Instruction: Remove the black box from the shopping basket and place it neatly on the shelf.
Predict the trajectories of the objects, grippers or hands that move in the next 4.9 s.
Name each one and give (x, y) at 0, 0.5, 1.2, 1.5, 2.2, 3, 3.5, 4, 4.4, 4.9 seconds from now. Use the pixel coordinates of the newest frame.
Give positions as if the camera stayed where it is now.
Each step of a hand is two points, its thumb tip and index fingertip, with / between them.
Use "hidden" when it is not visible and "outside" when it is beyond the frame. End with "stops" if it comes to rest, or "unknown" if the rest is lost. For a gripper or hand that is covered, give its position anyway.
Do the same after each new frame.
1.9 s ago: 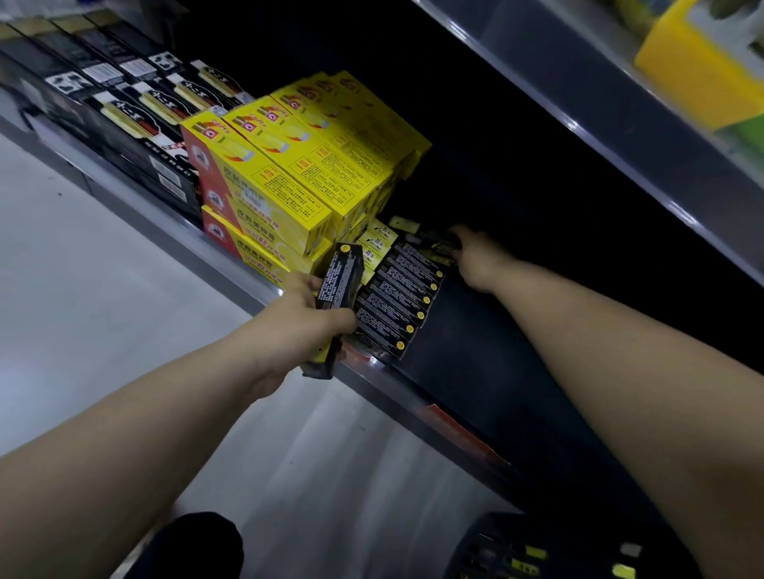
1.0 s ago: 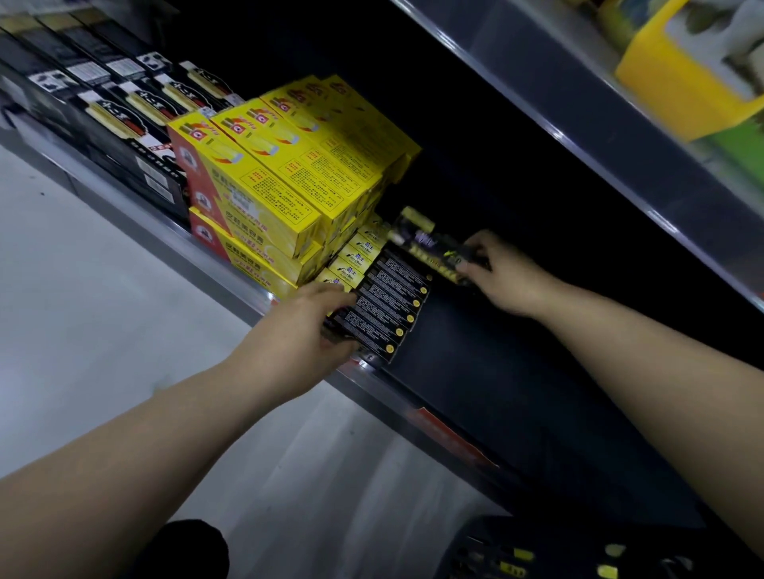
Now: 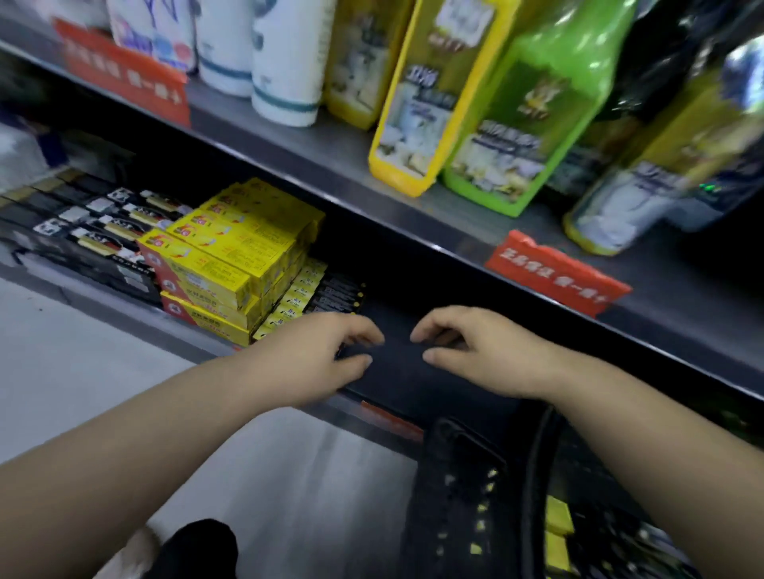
black and yellow slim box: hidden hidden (680, 549) (684, 553) outside outside outside (597, 574) (602, 563) (633, 513)
black and yellow slim box: hidden hidden hidden hidden hidden outside outside outside (640, 578) (687, 536)
black and yellow slim box: hidden hidden hidden hidden hidden hidden hidden (614, 536) outside (715, 555)
left hand: (373, 358)/(391, 338) outside outside outside outside/(635, 577) outside outside outside outside/(627, 574) outside/(677, 527)
right hand: (420, 356)/(408, 343) outside outside/(647, 541) outside/(645, 538) (652, 541)/(616, 538) outside (643, 562)/(628, 542) (679, 571)/(654, 531) outside (751, 564)/(749, 577)

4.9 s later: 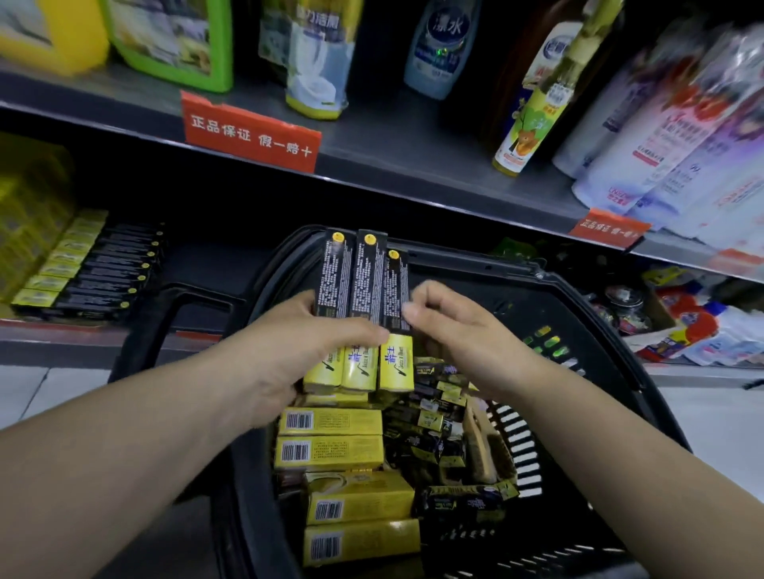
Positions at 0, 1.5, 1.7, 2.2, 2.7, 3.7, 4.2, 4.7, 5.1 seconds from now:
black and yellow slim box: (331, 310) outside outside outside outside outside outside (90, 258) (89, 259)
black and yellow slim box: (364, 310) outside outside outside (95, 221) (81, 271) stops
black and yellow slim box: (396, 320) (78, 290) (72, 288) stops
left hand: (392, 348)/(373, 312) outside outside outside outside outside outside outside outside
right hand: (397, 310)/(402, 321) (117, 292)/(107, 263) (110, 292)/(96, 265) outside (108, 230)/(127, 211) (103, 297)/(97, 253) (15, 260)/outside (115, 262)/(114, 244) (95, 258)/(103, 243)

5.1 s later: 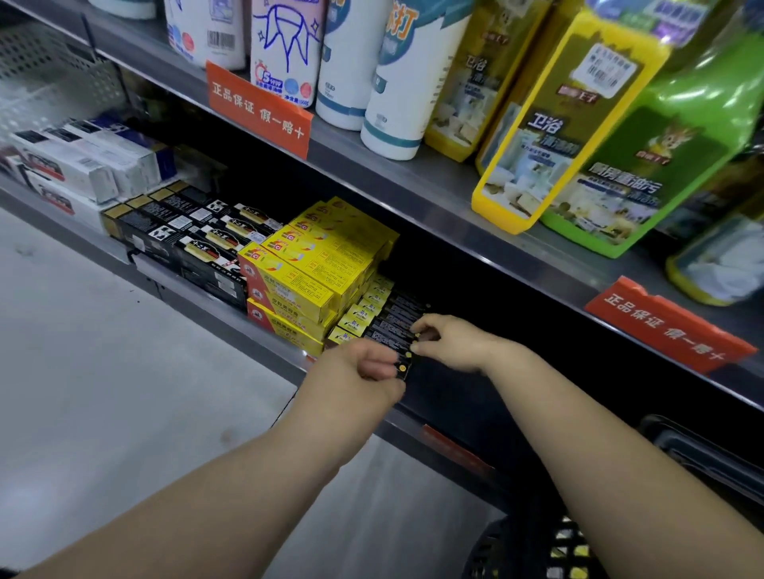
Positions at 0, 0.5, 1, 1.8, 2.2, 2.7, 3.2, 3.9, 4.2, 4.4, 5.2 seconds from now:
black and yellow slim box: hidden hidden outside outside outside outside outside outside outside outside (365, 364)
black and yellow slim box: hidden hidden hidden hidden hidden outside outside outside outside outside (401, 363)
black and yellow slim box: hidden hidden hidden hidden hidden outside outside outside outside outside (503, 371)
left hand: (400, 375)/(403, 354) outside outside outside outside outside outside outside outside outside (429, 359)/(387, 365)
right hand: (408, 346)/(408, 329) outside/(723, 578) outside outside outside outside outside outside outside outside (533, 335)/(533, 355)

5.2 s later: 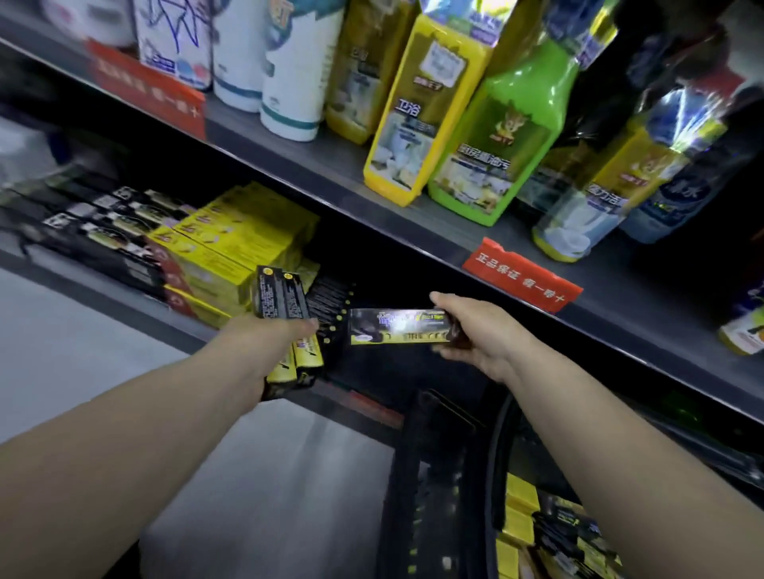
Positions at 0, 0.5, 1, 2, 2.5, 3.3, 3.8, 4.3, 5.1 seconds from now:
black and yellow slim box: (275, 328) (224, 324) (241, 318) (249, 323) (260, 323) (337, 277) (324, 276) stops
black and yellow slim box: (301, 320) (254, 319) (269, 314) (342, 273) (318, 287) stops
black and yellow slim box: (401, 326) (340, 279) (317, 294) (313, 300) stops
left hand: (331, 318)/(299, 330) (272, 321)/(257, 319) (286, 313)/(258, 307) (274, 297)/(265, 320) (283, 300)/(263, 314) (278, 308)/(275, 293) (295, 317)/(300, 306) (516, 439)/(523, 435) (628, 574)/outside
right hand: (426, 294)/(428, 312) (352, 272)/(364, 281) (330, 314)/(330, 283) (358, 277)/(361, 270) (314, 308)/(301, 249) (366, 285)/(356, 262) (344, 297)/(340, 274) (499, 389)/(486, 391) (607, 543)/(604, 500)

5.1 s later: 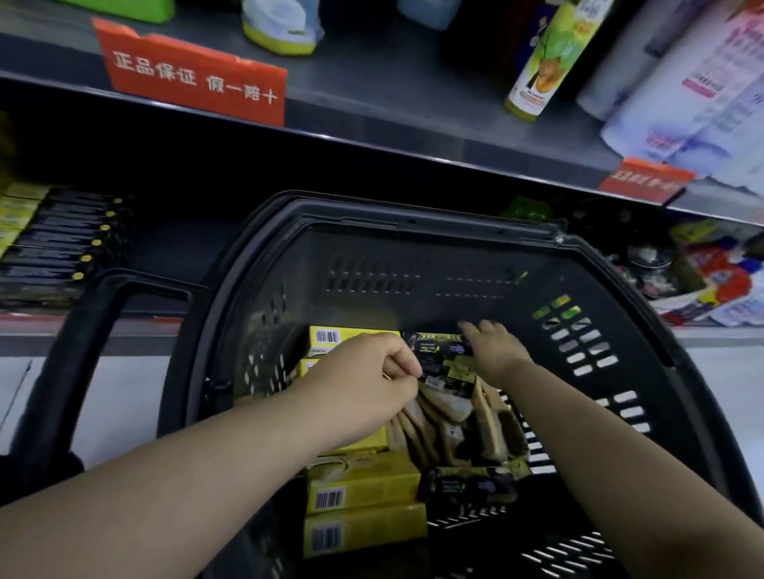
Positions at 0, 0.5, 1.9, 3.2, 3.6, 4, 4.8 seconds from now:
black and yellow slim box: (437, 344) (396, 368) (340, 361) (352, 349) (345, 357) (342, 355) (267, 299)
black and yellow slim box: hidden hidden (374, 358) (383, 346) (375, 361) (372, 357) (315, 299)
black and yellow slim box: hidden hidden hidden (418, 349) (401, 370) (398, 366) (359, 305)
black and yellow slim box: hidden hidden hidden hidden (440, 367) (424, 360) (408, 334)
left hand: (418, 373)/(428, 376) (430, 348)/(407, 363) (378, 334)/(362, 343) (390, 324)/(370, 323) (407, 364)/(363, 335) (399, 352)/(347, 324) (371, 314)/(323, 261)
right hand: (467, 352)/(462, 318) (429, 387)/(413, 395) (361, 403)/(390, 379) (406, 389)/(407, 371) (426, 335)/(426, 345) (460, 370)/(449, 349) (381, 381)/(431, 342)

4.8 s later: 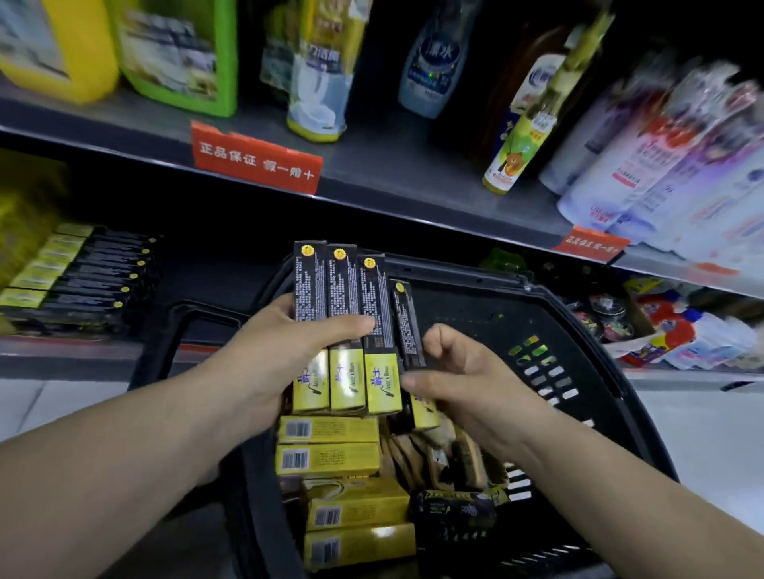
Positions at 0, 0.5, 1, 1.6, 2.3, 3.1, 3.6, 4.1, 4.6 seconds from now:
black and yellow slim box: (310, 326) (75, 275) outside outside outside outside outside outside outside
black and yellow slim box: (345, 327) (122, 271) outside outside (4, 274) outside outside (15, 270) (57, 280)
black and yellow slim box: (377, 333) (168, 272) (2, 274) (3, 265) (55, 272) (135, 209) (127, 221) (96, 215) (46, 205)
black and yellow slim box: (413, 355) (244, 280) (152, 240) (116, 223) (88, 220) (42, 215) stops
left hand: (393, 336)/(344, 300) (148, 265)/(138, 257) outside outside (21, 256)/(6, 256) outside outside outside outside
right hand: (394, 389)/(429, 362) (219, 241)/(212, 248) (165, 206)/(183, 225) (136, 221)/(143, 214) (10, 245)/outside (142, 198)/(156, 191) (163, 230)/(145, 212) outside (82, 284)/(91, 270)

